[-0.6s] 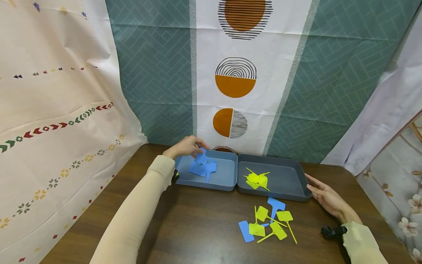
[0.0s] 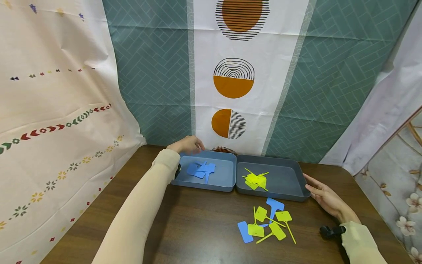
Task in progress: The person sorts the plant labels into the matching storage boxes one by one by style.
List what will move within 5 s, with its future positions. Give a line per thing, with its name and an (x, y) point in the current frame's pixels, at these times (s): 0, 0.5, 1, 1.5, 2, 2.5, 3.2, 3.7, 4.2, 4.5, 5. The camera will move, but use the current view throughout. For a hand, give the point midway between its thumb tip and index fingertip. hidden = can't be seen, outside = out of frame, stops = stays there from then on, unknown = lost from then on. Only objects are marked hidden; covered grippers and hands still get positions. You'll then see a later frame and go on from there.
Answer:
left hand: (200, 151) (206, 150) (217, 154) (230, 167) (241, 178) (254, 194) (261, 227) (259, 234) (259, 233) (258, 233) (256, 225)

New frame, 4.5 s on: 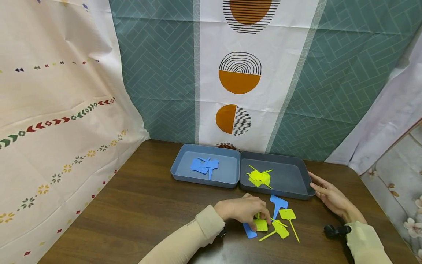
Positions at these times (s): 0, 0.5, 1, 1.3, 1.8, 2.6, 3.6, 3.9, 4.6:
yellow-green plant label: (260, 225) (256, 224) (260, 212) (262, 204) (261, 186) (270, 163) (264, 177) (264, 177) hidden
left hand: (262, 230) (260, 222) (260, 209) (261, 202) (260, 182) (269, 159) (268, 158) (270, 158) (265, 169)

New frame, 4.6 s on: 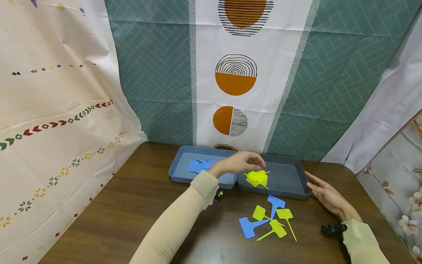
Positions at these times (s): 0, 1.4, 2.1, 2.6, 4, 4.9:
blue T-shaped plant label: (249, 227) (249, 227) (250, 226) (247, 226) (232, 184) (210, 161)
left hand: (261, 170) (251, 213) (250, 231) (250, 227) (234, 181) (210, 157)

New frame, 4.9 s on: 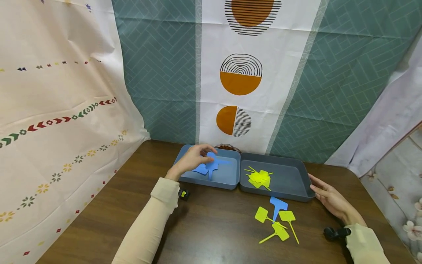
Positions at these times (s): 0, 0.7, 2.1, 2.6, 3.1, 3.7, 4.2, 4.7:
blue T-shaped plant label: (214, 161) (206, 155) (211, 165) (211, 165) hidden hidden hidden hidden
left hand: (213, 157) (210, 147) (206, 145) (215, 148) (230, 160) (256, 184) (265, 199) (268, 214)

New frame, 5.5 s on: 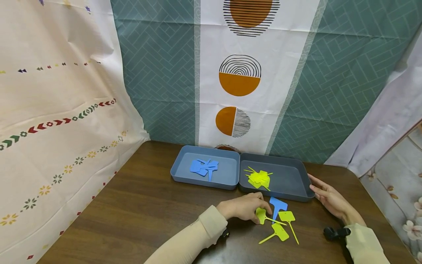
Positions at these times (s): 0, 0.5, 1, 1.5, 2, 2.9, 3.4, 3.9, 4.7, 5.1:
yellow-green plant label: (262, 216) (262, 214) (263, 207) (259, 194) (257, 179) (261, 164) (264, 166) (259, 179) hidden hidden
left hand: (264, 221) (266, 214) (265, 205) (262, 193) (259, 177) (263, 163) (265, 165) (264, 162) (269, 170) (273, 177)

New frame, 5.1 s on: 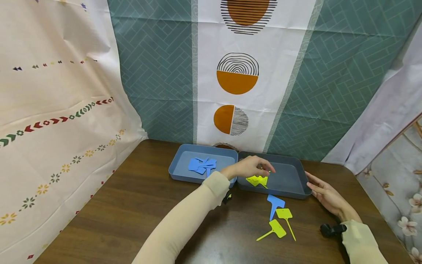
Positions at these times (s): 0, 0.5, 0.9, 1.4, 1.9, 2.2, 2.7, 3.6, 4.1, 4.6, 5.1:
yellow-green plant label: (277, 229) (277, 229) (277, 229) (277, 229) (277, 230) (277, 229) (276, 229) (277, 230) (278, 216) (272, 192) (264, 170)
left hand: (270, 175) (272, 191) (278, 210) (281, 221) (280, 233) (278, 234) (278, 234) (278, 234) (281, 217) (275, 193) (268, 170)

